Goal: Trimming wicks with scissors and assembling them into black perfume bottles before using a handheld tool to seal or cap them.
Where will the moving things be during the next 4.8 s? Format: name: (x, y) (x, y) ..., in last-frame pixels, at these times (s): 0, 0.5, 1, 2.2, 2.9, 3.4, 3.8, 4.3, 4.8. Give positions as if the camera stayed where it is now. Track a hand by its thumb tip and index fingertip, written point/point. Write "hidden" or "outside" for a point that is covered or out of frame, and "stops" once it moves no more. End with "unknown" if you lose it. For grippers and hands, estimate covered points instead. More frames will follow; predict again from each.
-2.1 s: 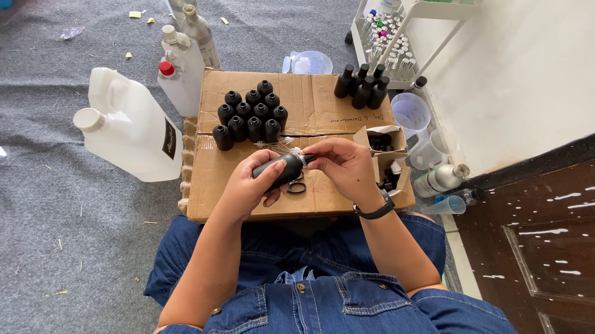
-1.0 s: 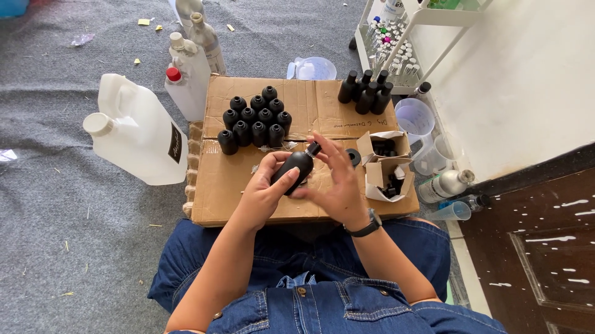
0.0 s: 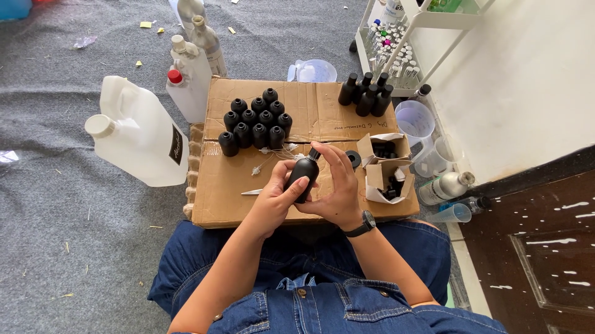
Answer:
black perfume bottle with spray pump: (302, 177) (299, 174) (288, 180) (295, 184) (292, 190) (280, 187) (252, 175) (248, 173) (277, 182)
black cylindrical crimping tool: (352, 160) (352, 160) (352, 160) (352, 160) (352, 160) (352, 160) (340, 171) (343, 144) (330, 148)
left hand: (301, 178)/(302, 166) (289, 172)/(297, 164) (292, 184)/(291, 163) (284, 175)/(291, 177) (287, 180)/(288, 183) (273, 178)/(278, 178) (252, 181)/(252, 174) (245, 170)/(244, 166) (272, 176)/(278, 175)
right hand: (292, 194)/(316, 145) (284, 203)/(312, 142) (315, 170)/(313, 163) (317, 177)/(312, 163) (314, 183)/(314, 175) (313, 184)/(314, 153) (342, 173)/(337, 150) (351, 142)/(363, 123) (350, 139)/(348, 116)

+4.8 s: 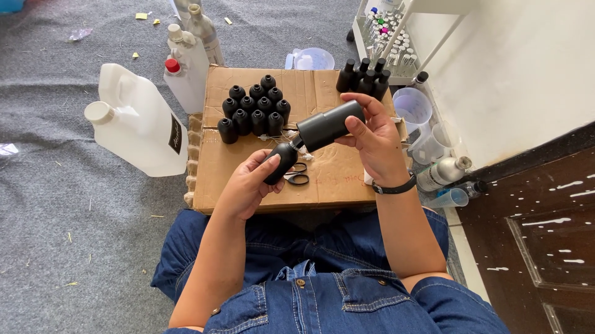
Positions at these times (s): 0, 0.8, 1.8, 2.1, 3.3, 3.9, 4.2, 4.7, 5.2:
black perfume bottle with spray pump: (279, 162) (304, 170) (306, 172) stops
black cylindrical crimping tool: (331, 126) (338, 123) (342, 128) (333, 125) (333, 127) (337, 129) (327, 127) (342, 131) (333, 129)
left hand: (274, 156)/(280, 155) (300, 159)/(309, 171) (304, 158)/(310, 171) (306, 159)/(308, 174) (310, 167)/(311, 175) (307, 165)/(310, 173) (306, 168)/(309, 176) (308, 163)/(312, 173) (307, 164)/(312, 171)
right hand: (350, 117)/(348, 95) (355, 101)/(336, 103) (354, 105)/(343, 108) (339, 100)/(326, 107) (330, 106)/(330, 111) (342, 106)/(339, 111) (327, 106)/(318, 113) (347, 107)/(344, 115) (340, 103)/(329, 111)

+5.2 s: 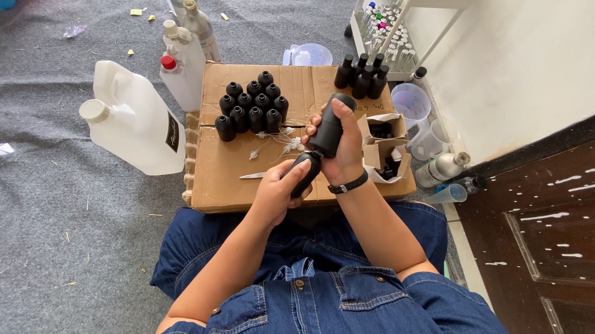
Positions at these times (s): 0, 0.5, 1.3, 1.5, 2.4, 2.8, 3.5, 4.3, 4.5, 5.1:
black cylindrical crimping tool: (331, 125) (328, 126) (333, 125) (334, 125) (336, 125) (346, 127) (339, 128) (337, 119) (337, 121) (327, 123)
left hand: (304, 161)/(310, 168) (307, 168)/(308, 175) (308, 165)/(308, 172) (308, 163)/(312, 168) (308, 162)/(312, 168) (314, 162)/(313, 168) (308, 163)/(310, 169) (304, 172)/(307, 166) (307, 177)/(312, 166) (319, 172)/(316, 178)
right hand: (338, 99)/(327, 107) (326, 104)/(324, 108) (333, 104)/(333, 108) (340, 101)/(331, 107) (343, 100)/(333, 106) (357, 104)/(347, 108) (347, 104)/(338, 110) (365, 94)/(333, 88) (362, 94)/(333, 93) (323, 100)/(315, 102)

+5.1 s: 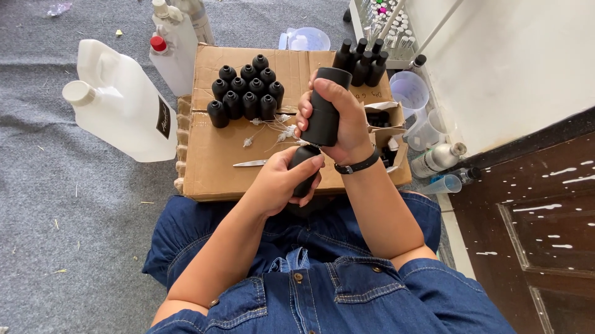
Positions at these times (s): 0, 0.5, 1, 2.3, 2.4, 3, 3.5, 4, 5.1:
black perfume bottle with spray pump: (304, 168) (300, 169) (300, 162) (296, 161) (301, 162) (309, 170) (304, 171) (307, 173) (313, 184)
black cylindrical crimping tool: (325, 107) (321, 112) (327, 115) (324, 110) (325, 109) (345, 113) (341, 111) (341, 115) (341, 125)
left hand: (317, 157)/(313, 164) (313, 157)/(308, 164) (318, 162)/(308, 159) (296, 149)/(306, 145) (299, 154)/(309, 147) (307, 156)/(323, 174) (315, 162)/(318, 175) (323, 173)/(314, 178) (318, 170)/(336, 180)
right hand: (322, 81)/(314, 84) (321, 85)/(312, 92) (328, 87)/(326, 95) (331, 79)/(321, 90) (345, 76)/(323, 87) (357, 89)/(339, 86) (344, 88)/(340, 81) (339, 93)/(337, 88) (361, 105)/(337, 93)

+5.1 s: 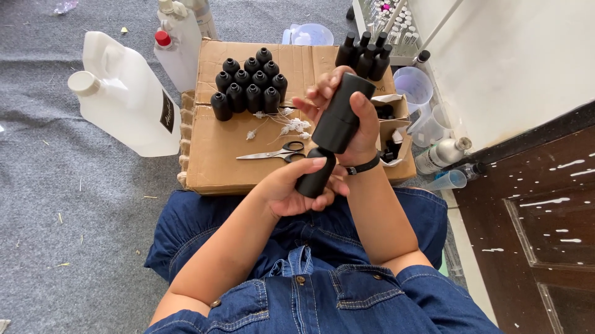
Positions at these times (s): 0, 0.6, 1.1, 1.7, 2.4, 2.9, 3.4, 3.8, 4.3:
black perfume bottle with spray pump: (315, 173) (311, 174) (311, 168) (316, 174) (309, 174) (304, 168) (309, 172) (310, 178) (311, 177)
black cylindrical crimping tool: (343, 112) (327, 118) (326, 114) (344, 116) (335, 116) (331, 114) (342, 117) (331, 121) (326, 126)
left hand: (321, 159)/(338, 169) (329, 177)/(321, 181) (329, 165)/(322, 170) (306, 163)/(329, 162) (313, 152)/(320, 169) (311, 154)/(313, 160) (312, 161)/(330, 168) (325, 175)/(323, 185) (328, 179)/(320, 184)
right hand: (364, 91)/(339, 81) (320, 98)/(316, 89) (327, 86)/(323, 91) (376, 103)/(334, 80) (337, 97)/(330, 88) (363, 94)/(328, 82) (359, 102)/(331, 91) (332, 105)/(317, 99) (319, 110)/(313, 110)

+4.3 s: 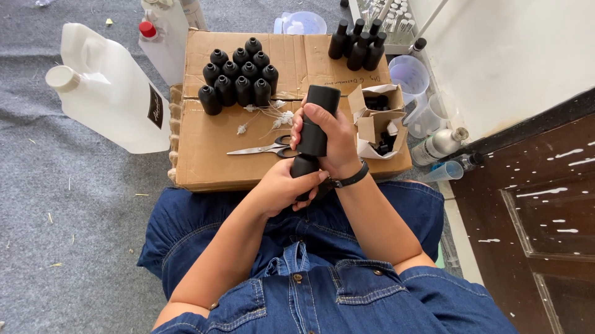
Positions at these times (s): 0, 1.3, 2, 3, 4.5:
black perfume bottle with spray pump: (304, 174) (302, 165) (292, 162) (295, 162) (278, 158)
black cylindrical crimping tool: (318, 121) (332, 106) (323, 111) (333, 106) (347, 114)
left hand: (321, 176)/(313, 181) (304, 148)/(311, 162) (279, 145)/(302, 160) (292, 150)/(301, 163) (271, 145)/(290, 157)
right hand: (310, 104)/(304, 104) (332, 86)/(324, 76) (360, 91)/(323, 81) (333, 86)/(328, 77) (333, 99)/(355, 89)

